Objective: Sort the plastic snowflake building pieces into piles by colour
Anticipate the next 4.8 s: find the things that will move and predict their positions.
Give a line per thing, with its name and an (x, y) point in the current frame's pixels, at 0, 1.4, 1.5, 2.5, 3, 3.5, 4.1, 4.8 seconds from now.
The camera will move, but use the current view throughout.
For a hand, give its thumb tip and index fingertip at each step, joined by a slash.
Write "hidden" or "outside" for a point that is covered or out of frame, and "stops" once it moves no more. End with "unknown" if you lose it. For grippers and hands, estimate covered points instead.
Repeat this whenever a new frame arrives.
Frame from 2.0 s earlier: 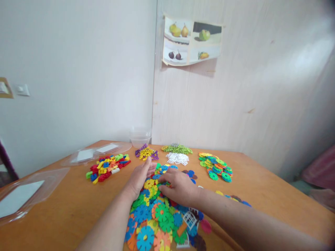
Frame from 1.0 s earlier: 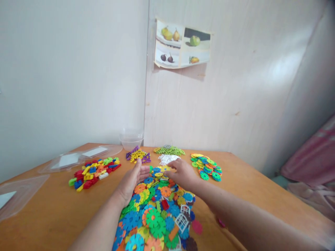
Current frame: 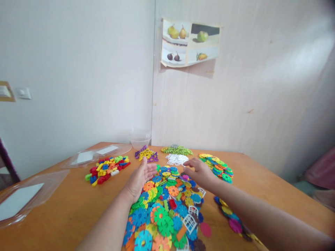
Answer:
orange snowflake piece: (149, 185) hidden hidden (217, 159) hidden hidden hidden hidden
yellow snowflake piece: hidden hidden hidden hidden (167, 174) (166, 174) (174, 173) hidden
left hand: (144, 158)/(157, 165) (142, 156)/(157, 163) (142, 157)/(157, 163) (137, 156)/(148, 160) (137, 156)/(148, 162) (143, 157)/(153, 165) (146, 158)/(155, 167) (147, 158)/(154, 166)
right hand: (186, 168)/(184, 166) (148, 186)/(155, 185) (151, 181)/(155, 181) (221, 153)/(223, 161) (211, 155)/(213, 162) (168, 178)/(167, 175) (177, 171)/(177, 177) unknown

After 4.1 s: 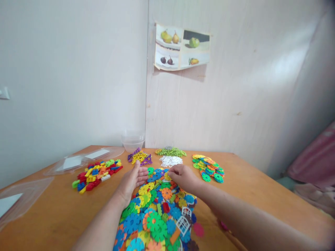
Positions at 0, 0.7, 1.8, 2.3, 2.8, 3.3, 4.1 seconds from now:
yellow snowflake piece: hidden hidden (141, 190) (141, 190) (139, 192) (144, 191) (203, 159)

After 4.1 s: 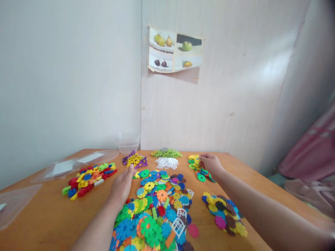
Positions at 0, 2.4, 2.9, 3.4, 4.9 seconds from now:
right hand: (200, 159)/(199, 159) (144, 181)/(143, 178) (143, 184)/(145, 178) (144, 186)/(143, 180) (204, 174)/(199, 175)

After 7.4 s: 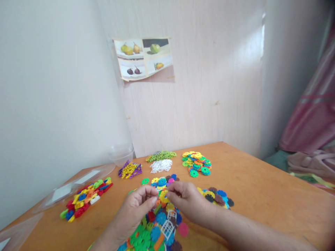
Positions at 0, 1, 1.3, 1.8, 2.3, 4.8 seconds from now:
yellow snowflake piece: (164, 197) (205, 167) (205, 167) hidden hidden hidden
blue snowflake piece: hidden (134, 196) (134, 197) (133, 195) (160, 206) (203, 169)
left hand: (157, 198)/(158, 197) (137, 197)/(134, 194) (136, 201)/(135, 196) (135, 192)/(135, 190) (157, 204)/(158, 197) (131, 185)/(131, 187)
right hand: (169, 194)/(167, 198) (208, 168)/(207, 168) (208, 168)/(206, 167) (202, 163)/(201, 164) (172, 209)/(165, 198) (205, 166)/(204, 166)

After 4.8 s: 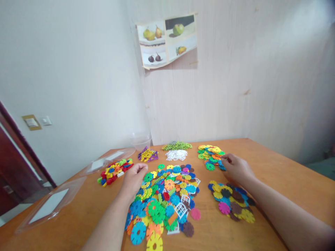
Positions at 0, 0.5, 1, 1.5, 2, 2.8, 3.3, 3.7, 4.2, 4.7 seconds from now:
green snowflake piece: (149, 177) (148, 175) (153, 174) (176, 185) (182, 186) (223, 161) (224, 161) (223, 163) (225, 162) (225, 162)
blue snowflake piece: hidden hidden hidden hidden (151, 176) (151, 176) (151, 176) (150, 177) (173, 184) (181, 191)
left hand: (150, 166)/(149, 168) (150, 178)/(148, 176) (153, 170)/(154, 171) (173, 182)/(175, 176) (176, 182)/(177, 176) (147, 165)/(146, 166) (150, 173)/(148, 172) (151, 176)/(149, 176) (170, 180)/(169, 177) (176, 182)/(176, 179)
right hand: (223, 160)/(221, 160) (214, 163)/(213, 166) (210, 164)/(208, 167) (185, 201)/(179, 181) (187, 193)/(183, 181) (223, 165)/(227, 160) (222, 162)/(226, 160) (219, 161)/(219, 159) (187, 194)/(181, 177) (184, 200)/(181, 187)

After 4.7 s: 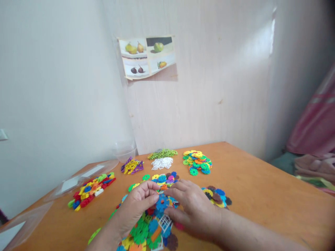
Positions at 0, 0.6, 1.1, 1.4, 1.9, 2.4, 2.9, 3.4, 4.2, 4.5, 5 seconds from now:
blue snowflake piece: (162, 203) (206, 162) (205, 166) (205, 166) (204, 165) (204, 165) (204, 165) (204, 165) hidden hidden hidden
yellow snowflake piece: hidden (127, 200) (127, 200) (127, 200) (135, 190) (141, 187) (163, 204) (167, 197) (206, 163) (206, 164) (204, 166)
left hand: (159, 194)/(160, 190) (135, 178)/(134, 179) (129, 180)/(128, 181) (133, 187)/(132, 183) (136, 192)/(135, 188) (140, 185)/(139, 183) (161, 197)/(160, 194) (159, 193)/(160, 191) (129, 178)/(127, 179) (124, 182)/(125, 182) (133, 190)/(130, 190)
right hand: (167, 212)/(165, 199) (207, 163)/(210, 163) (206, 166)/(208, 165) (204, 164)/(204, 163) (196, 169)/(196, 166) (186, 177)/(184, 171) (168, 211)/(160, 197) (169, 206)/(165, 192) (204, 166)/(206, 162) (204, 165)/(206, 162) (200, 165)/(200, 163)

